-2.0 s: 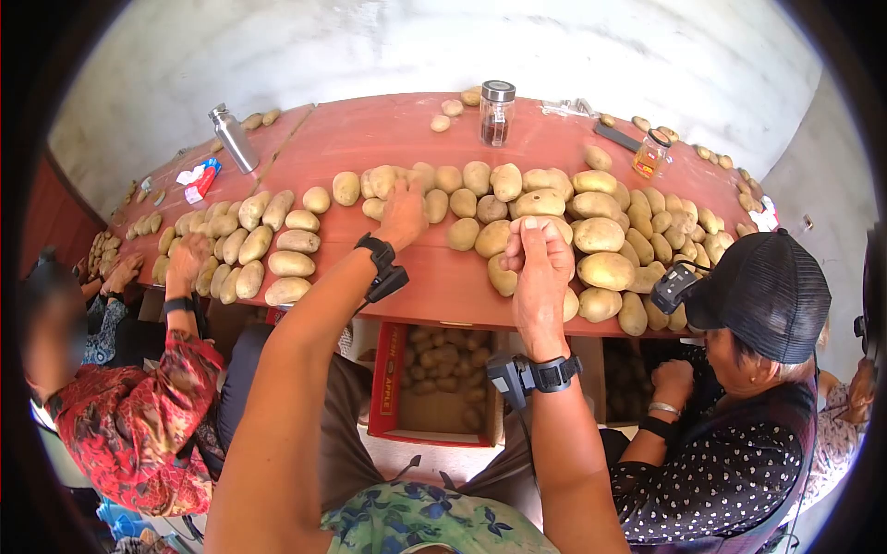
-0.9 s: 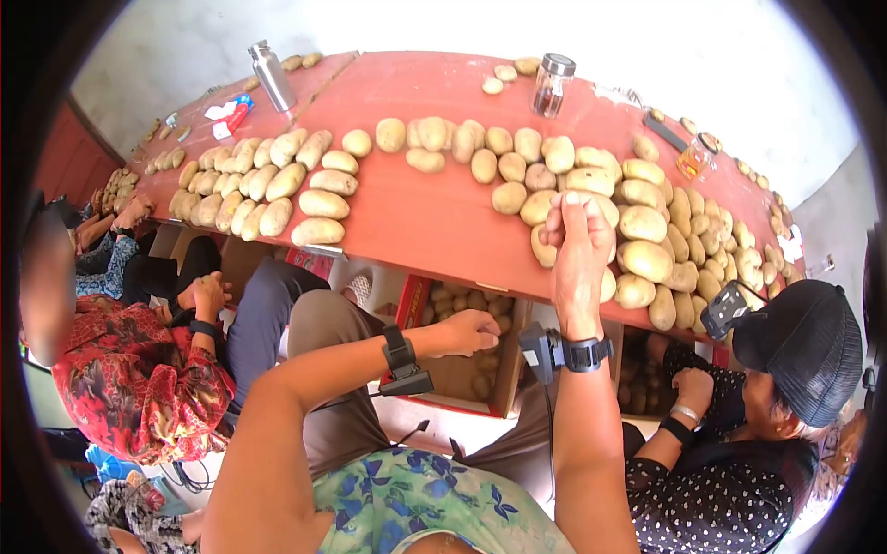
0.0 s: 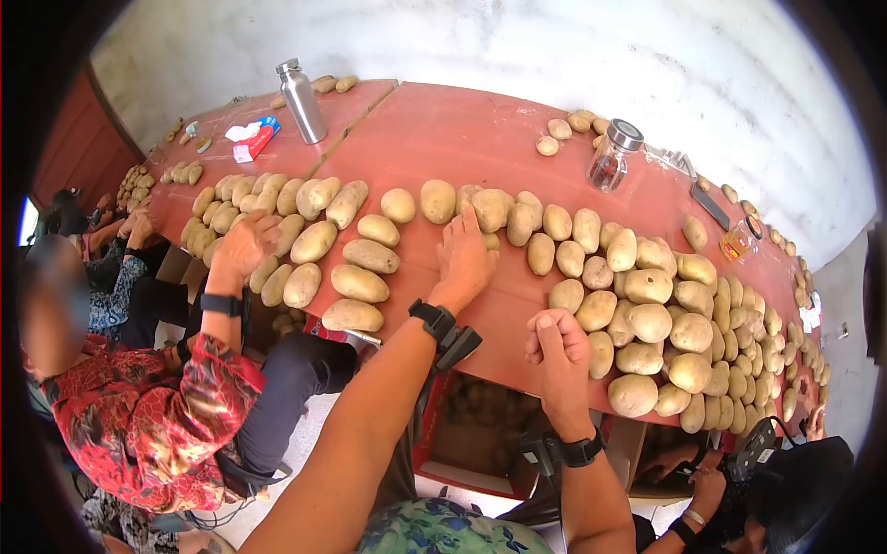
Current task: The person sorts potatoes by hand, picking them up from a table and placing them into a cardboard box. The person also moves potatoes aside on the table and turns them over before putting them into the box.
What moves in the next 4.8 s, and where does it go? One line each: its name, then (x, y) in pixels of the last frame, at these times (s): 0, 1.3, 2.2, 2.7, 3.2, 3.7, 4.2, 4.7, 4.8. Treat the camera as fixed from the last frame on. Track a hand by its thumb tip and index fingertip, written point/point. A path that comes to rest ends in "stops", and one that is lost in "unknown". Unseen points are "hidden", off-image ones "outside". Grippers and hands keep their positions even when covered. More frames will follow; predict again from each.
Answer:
oblong greenish potato: (486, 244) (486, 244) (486, 244) (486, 244) (486, 244) (486, 244) (486, 244) (504, 256) (508, 258)
plump oval yellow potato: (489, 209) (496, 203) (484, 233) (437, 240) (427, 234) (417, 229) stops
oval tan potato: (520, 223) (520, 223) (520, 223) (520, 223) (520, 223) (496, 226) (470, 229) (462, 230) (462, 230)
left hand: (495, 256)/(467, 211) (495, 217)/(495, 186) (486, 217)/(476, 228) (444, 233)/(435, 223) (453, 212)/(448, 197) (513, 246)/(510, 215) (464, 231)/(474, 217) (520, 284)/(524, 256) (518, 295)/(524, 261)
right hand: (544, 318)/(532, 330) (533, 307)/(525, 318) (512, 324)/(506, 333) (501, 331)/(495, 340) (510, 327)/(502, 336) (527, 320)/(518, 328) (513, 329)/(506, 336) (533, 321)/(524, 327) (528, 324)/(519, 331)

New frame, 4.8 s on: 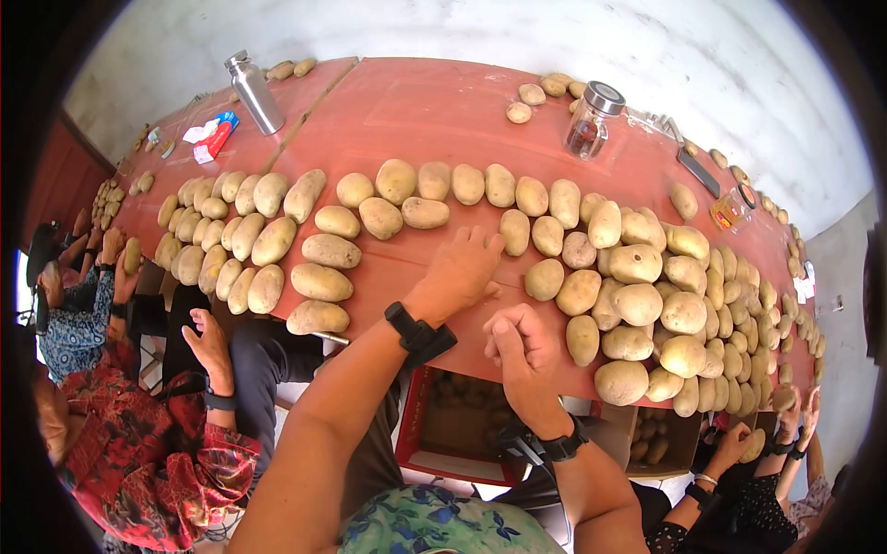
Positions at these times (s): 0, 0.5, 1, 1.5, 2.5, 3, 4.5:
oblong greenish potato: (484, 260) (491, 259) (470, 263) (359, 276) (347, 271) (369, 248) (372, 260)
small oval yellow potato: (514, 231) (514, 231) (514, 231) (514, 231) (434, 424) hidden hidden
small oval yellow potato: (547, 235) (547, 235) (547, 235) (547, 235) (547, 235) (547, 235) (464, 408)
left hand: (491, 282)/(495, 244) (489, 273)/(489, 244) (474, 228)/(480, 229) (358, 216)/(385, 221) (341, 209)/(376, 206) (372, 194)/(390, 192) (383, 203)/(396, 204)
right hand: (497, 324)/(488, 331) (483, 330)/(476, 338) (460, 365)/(459, 363) (430, 370)/(442, 355) (444, 416)/(421, 408) (446, 410)/(437, 407) (472, 399)/(453, 398)

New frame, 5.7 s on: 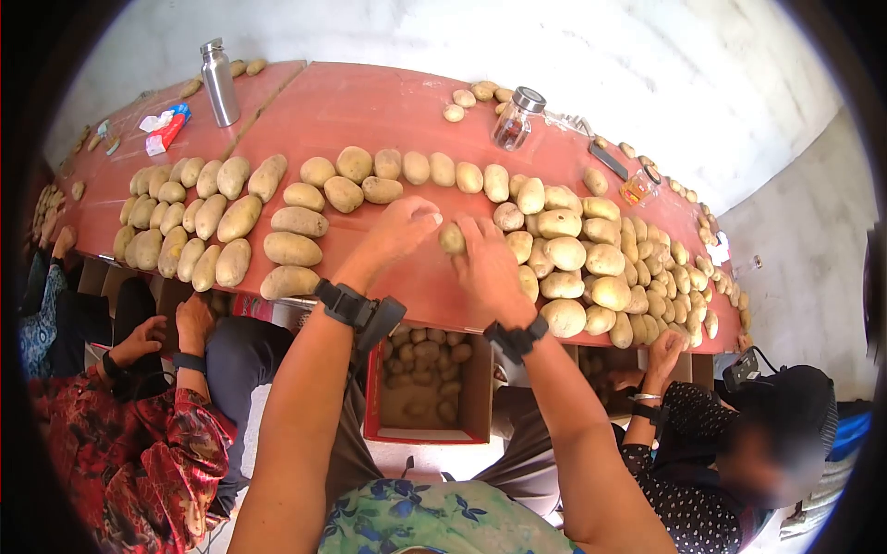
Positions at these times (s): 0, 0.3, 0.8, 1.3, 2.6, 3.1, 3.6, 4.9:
oblong greenish potato: (452, 238) (472, 216) stops
left hand: (439, 219)/(438, 217) (450, 260)/(450, 251) (447, 265)/(449, 252) (448, 265)/(447, 253) (436, 261)/(435, 247) (438, 267)/(435, 253) (431, 268)/(427, 253) (390, 200)/(393, 176)
right hand: (458, 251)/(461, 218) (483, 217)/(478, 204) (494, 168)/(495, 158) (479, 168)/(489, 162) (469, 190)/(472, 181) (457, 219)/(477, 195) (468, 260)/(471, 250) (371, 383)/(356, 397)

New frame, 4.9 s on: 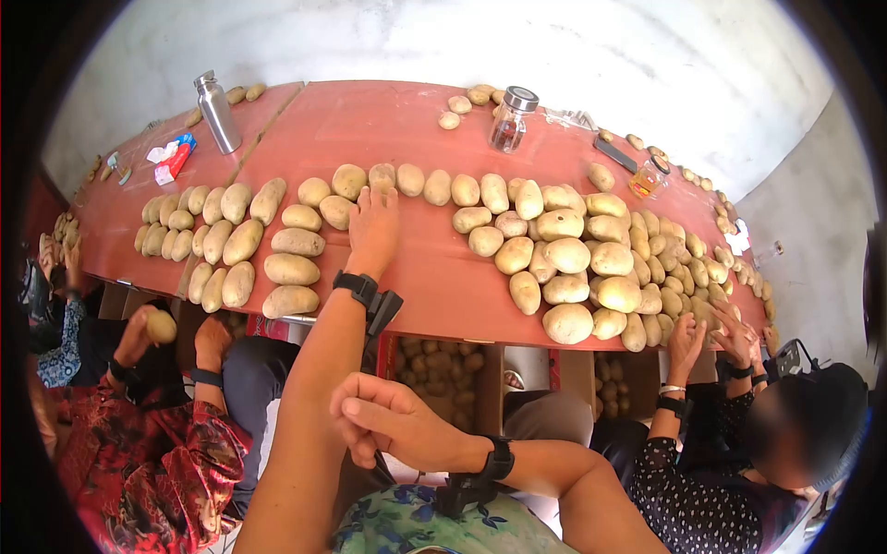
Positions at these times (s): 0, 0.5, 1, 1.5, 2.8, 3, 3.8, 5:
plump oval yellow potato: (337, 212) (337, 212) (337, 212) (337, 212) (417, 214) (433, 217) (443, 220) (443, 220)
oval tan potato: hidden (410, 203) (444, 216) stops
oblong golden potato: (525, 292) (525, 292) (525, 292) (525, 292) (525, 292) (525, 292) (525, 292) (524, 323)
left hand: (386, 216)/(386, 192) (418, 213)/(405, 194) (446, 226)/(429, 217) (434, 228)/(427, 213) (412, 212)/(398, 193) (439, 219)/(436, 195) (509, 270)/(516, 244) (525, 314)/(520, 300)
right hand: (347, 402)/(337, 414) (407, 364)/(403, 373) (407, 389)/(403, 386) (391, 381)/(388, 381) (392, 379)/(390, 376) (404, 373)/(403, 372) (420, 373)/(420, 370) (412, 388)/(419, 383)

